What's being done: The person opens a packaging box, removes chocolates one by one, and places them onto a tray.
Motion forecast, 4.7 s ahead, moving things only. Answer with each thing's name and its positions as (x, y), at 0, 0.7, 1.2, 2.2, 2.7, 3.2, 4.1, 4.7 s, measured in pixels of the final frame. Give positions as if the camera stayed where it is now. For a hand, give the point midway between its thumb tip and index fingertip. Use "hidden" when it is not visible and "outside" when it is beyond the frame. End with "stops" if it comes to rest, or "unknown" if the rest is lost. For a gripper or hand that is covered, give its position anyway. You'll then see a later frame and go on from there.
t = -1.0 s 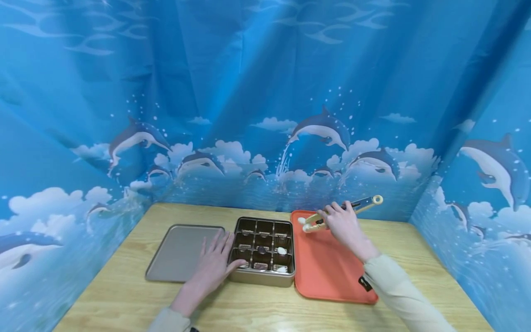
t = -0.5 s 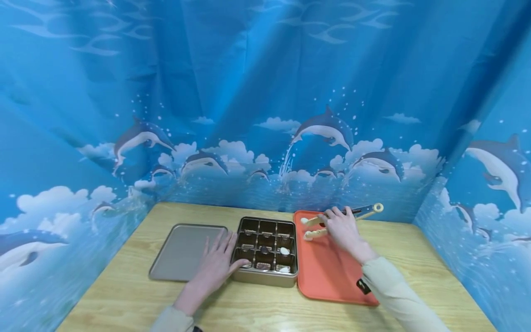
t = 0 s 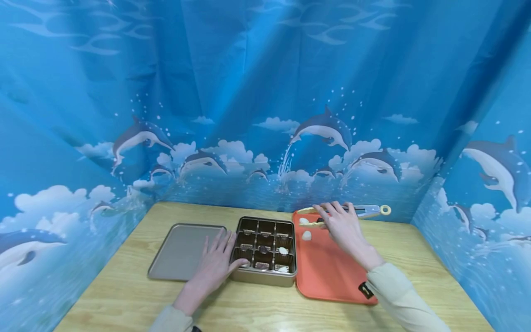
cream and blue tongs: (344, 215) (297, 211) (286, 218) (284, 219) (283, 219) (284, 220) (305, 222) (361, 216)
dark oval chocolate: (264, 250) (264, 250) hidden hidden (262, 244) (263, 240) (266, 232) (320, 219)
right hand: (316, 216) (277, 222) (272, 231) (271, 234) (270, 235) (271, 234) (280, 226) (332, 218)

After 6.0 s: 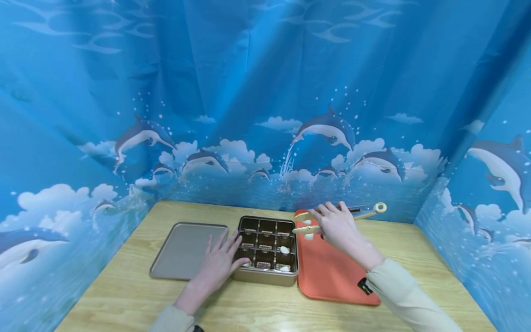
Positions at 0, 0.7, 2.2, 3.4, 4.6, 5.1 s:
cream and blue tongs: (340, 216) (307, 222) (315, 220) (383, 230) (333, 218) (281, 224)
white rounded chocolate: (285, 250) hidden (282, 241) (345, 236) hidden (344, 238)
right hand: (312, 221) (293, 240) (293, 232) (359, 233) (304, 218) (258, 239)

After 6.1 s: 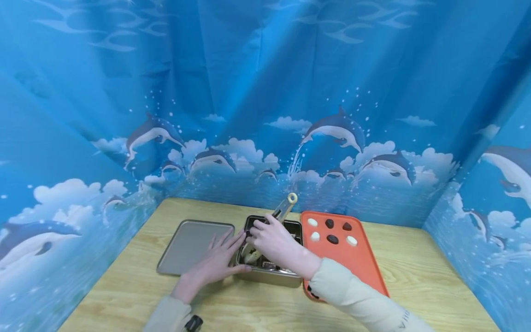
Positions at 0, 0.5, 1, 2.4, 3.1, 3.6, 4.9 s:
cream and blue tongs: (271, 227) (307, 219) (353, 222) (352, 229) (310, 228) (290, 230) (288, 236)
white egg-shaped chocolate: (248, 259) (266, 237) (310, 234) (319, 252) stops
right hand: (253, 243) (280, 226) (324, 227) (323, 233) (286, 241) (274, 246) (273, 251)

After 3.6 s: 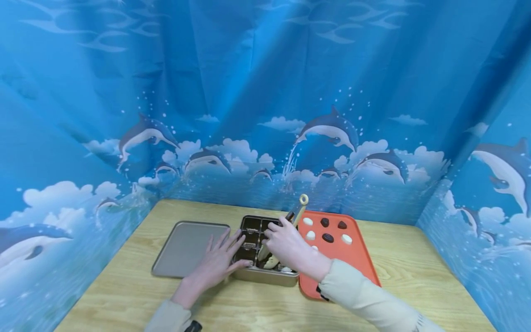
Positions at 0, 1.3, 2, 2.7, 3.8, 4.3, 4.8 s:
cream and blue tongs: (285, 230) (283, 236) (304, 233) (369, 233) (378, 234) (340, 224) (307, 231)
brown rectangular chocolate: hidden hidden (267, 250) (323, 235) (332, 253) stops
right hand: (269, 246) (268, 250) (279, 242) (339, 232) (347, 233) (311, 232) (293, 245)

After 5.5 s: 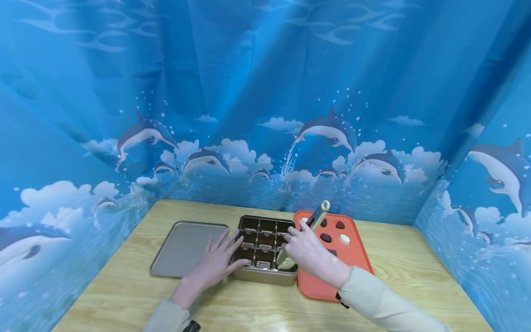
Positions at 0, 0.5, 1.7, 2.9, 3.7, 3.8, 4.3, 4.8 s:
cream and blue tongs: (305, 235) (295, 234) (340, 230) (399, 250) (388, 264) (389, 262) (401, 272) (397, 276)
white heart-shaped chocolate: (284, 267) (284, 266) (294, 241) (349, 255) stops
right hand: (291, 250) (286, 250) (313, 235) (368, 251) (365, 239) (370, 236) (387, 248) (385, 257)

